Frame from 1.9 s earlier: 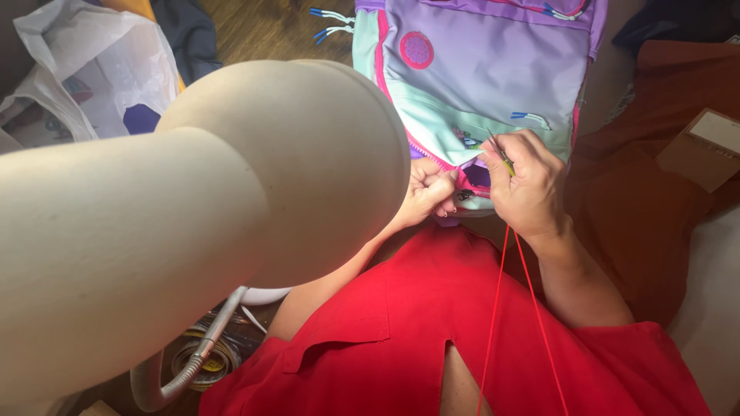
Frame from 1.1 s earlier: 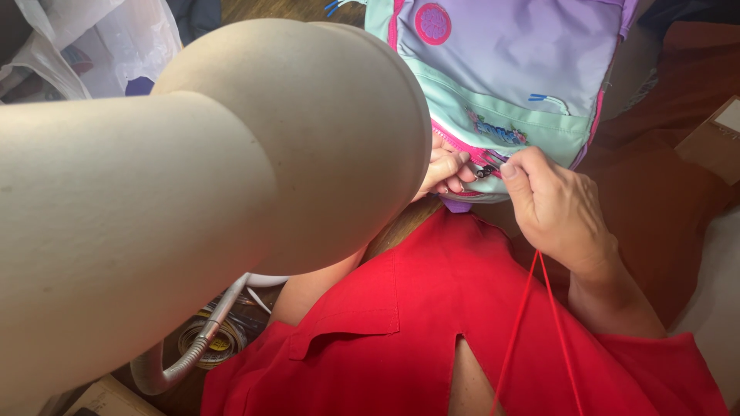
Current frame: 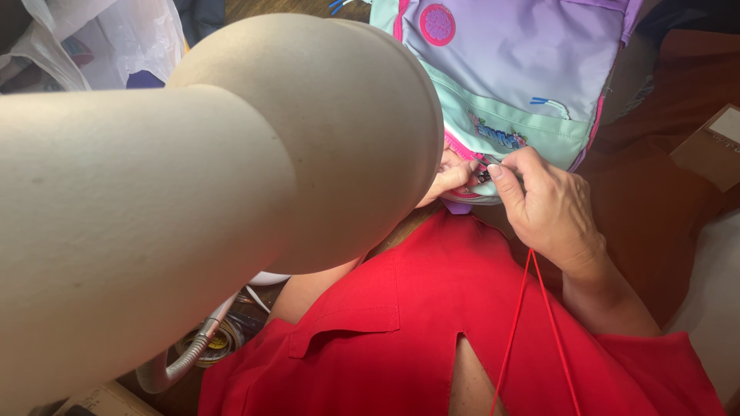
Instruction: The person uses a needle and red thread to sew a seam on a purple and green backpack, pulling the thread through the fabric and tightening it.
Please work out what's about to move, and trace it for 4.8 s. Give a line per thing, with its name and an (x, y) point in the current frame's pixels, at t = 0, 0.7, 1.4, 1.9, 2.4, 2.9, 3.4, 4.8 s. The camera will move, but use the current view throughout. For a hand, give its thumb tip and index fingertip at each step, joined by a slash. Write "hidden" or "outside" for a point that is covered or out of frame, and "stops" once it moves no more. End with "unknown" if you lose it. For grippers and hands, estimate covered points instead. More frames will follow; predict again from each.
left hand: (383, 182)/(386, 198) (387, 185)/(388, 198) (381, 191)/(381, 202) (386, 192)/(386, 201) (452, 166)/(448, 177) (464, 171)/(457, 180) (476, 168)/(474, 183) (482, 167)/(480, 192)
right hand: (497, 172)/(509, 169) (490, 171)/(501, 171) (501, 155)/(492, 177) (494, 161)/(499, 174) (493, 160)/(498, 172) (492, 166)/(500, 174) (493, 161)/(495, 160) (499, 173)/(505, 173)

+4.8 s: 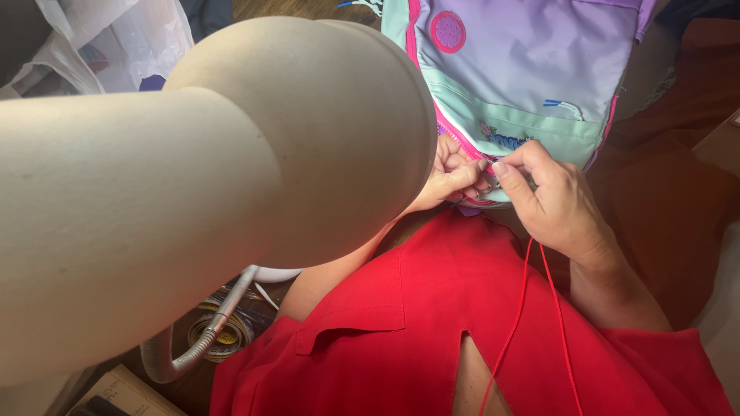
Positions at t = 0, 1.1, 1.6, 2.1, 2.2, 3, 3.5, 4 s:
left hand: (486, 163)/(485, 189) (487, 163)/(482, 173) (481, 150)/(484, 179) (479, 148)/(485, 172) (478, 148)/(485, 172) (482, 152)/(484, 174) (481, 154)/(477, 176) (488, 153)/(488, 174)
right hand: (504, 169)/(510, 169) (502, 146)/(501, 175) (499, 154)/(496, 183) (501, 162)/(497, 168) (501, 162)/(496, 170) (499, 154)/(494, 179) (504, 147)/(511, 190) (501, 160)/(491, 167)

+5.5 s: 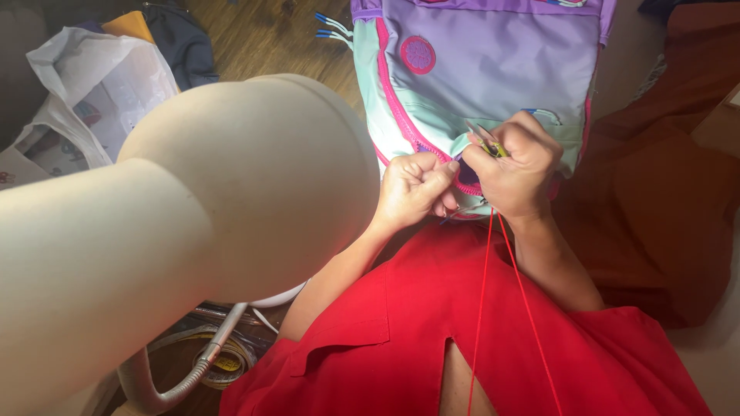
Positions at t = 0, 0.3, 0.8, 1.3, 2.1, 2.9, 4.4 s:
yellow thread snips: (488, 141) (479, 163) (482, 166) (491, 166) (482, 169) (482, 173) (476, 164)
left hand: (454, 166)/(450, 189) (443, 152)/(443, 168) (450, 158)/(452, 183) (455, 163)/(452, 181) (454, 167)/(452, 176) (460, 173)/(457, 175) (466, 171)/(464, 176)
right hand: (477, 136)/(490, 150) (470, 149)/(481, 162) (476, 156)/(485, 165) (479, 152)/(491, 170) (471, 154)/(481, 159) (499, 160)/(490, 201) (487, 159)/(483, 199)

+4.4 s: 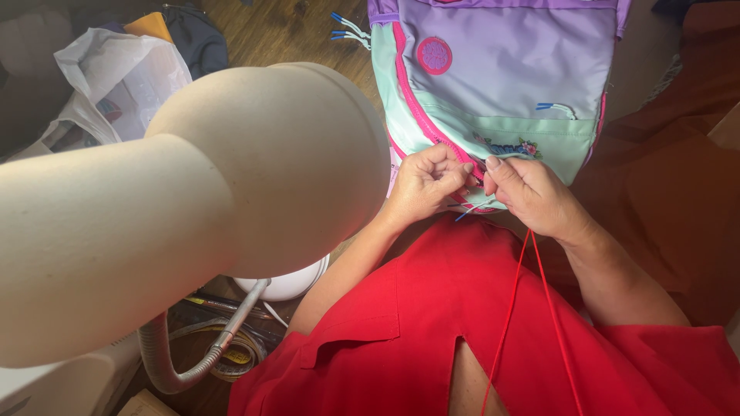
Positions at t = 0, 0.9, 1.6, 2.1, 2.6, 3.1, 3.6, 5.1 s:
yellow thread snips: (483, 163) (516, 171) (507, 163) (495, 164) (501, 176) (479, 159) (494, 171) (478, 166)
left hand: (473, 170)/(471, 175) (466, 162)/(465, 184) (460, 157)/(462, 167) (461, 158)/(460, 163) (466, 158)/(465, 161) (464, 159)/(464, 162) (470, 164)/(471, 164) (466, 171)/(467, 175)
right hand: (494, 158)/(490, 198) (489, 172)/(501, 144) (492, 150)/(497, 157) (482, 152)/(480, 149) (480, 172)/(483, 165) (488, 152)/(492, 177) (501, 160)/(503, 194) (485, 170)/(484, 180)

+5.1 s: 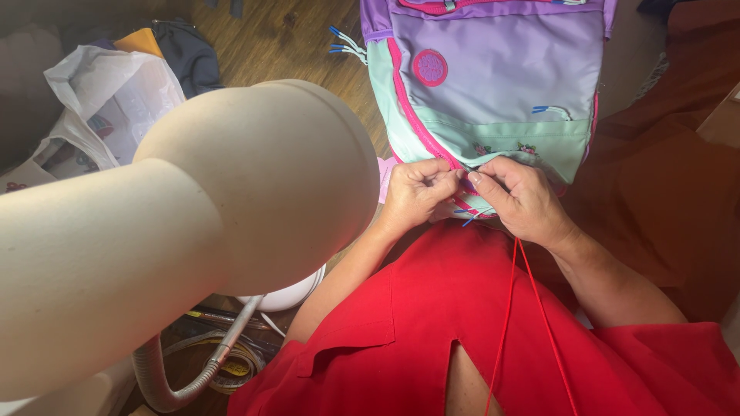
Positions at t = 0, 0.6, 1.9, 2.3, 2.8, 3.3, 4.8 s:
yellow thread snips: (468, 171) (472, 168) (473, 172) (476, 173) (497, 148) (494, 161) (509, 152)
left hand: (457, 176)/(458, 180) (461, 176)/(462, 177) (455, 170)/(460, 183) (451, 174)/(454, 188) (453, 167)/(450, 179) (439, 166)/(426, 163) (449, 180)/(449, 180)
right hand: (475, 175)/(475, 185) (477, 174)/(474, 185) (481, 187)/(480, 186) (472, 169)/(472, 159) (476, 140)/(484, 137) (472, 147)/(482, 148) (483, 143)/(491, 148)

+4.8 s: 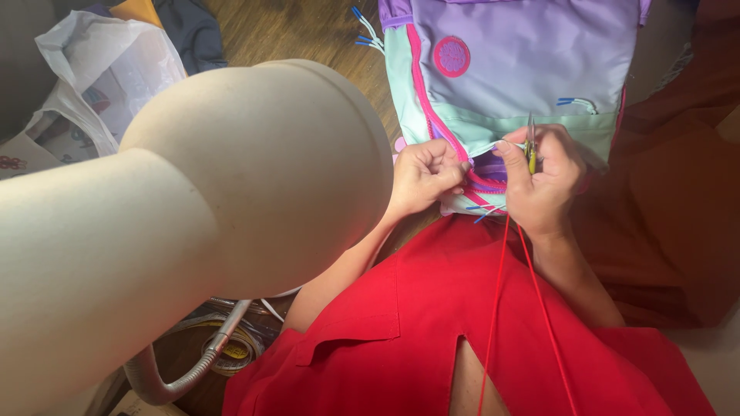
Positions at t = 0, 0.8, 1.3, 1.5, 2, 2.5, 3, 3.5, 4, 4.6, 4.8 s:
yellow thread snips: (531, 146) (489, 174) (482, 167) (483, 167) (482, 164) (501, 154) (489, 165) (487, 177) (473, 166) stops
left hand: (462, 172)/(462, 172) (468, 172)/(470, 179) (472, 168)/(476, 181) (473, 170)/(471, 186) (464, 171)/(461, 190) (461, 161)/(460, 174) (455, 159)/(455, 161) (457, 162)/(460, 161) (456, 165)/(459, 164) (457, 168)/(461, 168) (460, 168)/(463, 169)
right hand: (503, 135)/(511, 140) (501, 154)/(503, 204) (496, 158)/(494, 192) (496, 160)/(491, 192) (475, 165)/(476, 151) (484, 147)/(490, 145) (498, 146)/(477, 176) (494, 158)/(501, 207) (484, 162)/(481, 194) (489, 164)/(486, 202) (488, 164)/(483, 201)

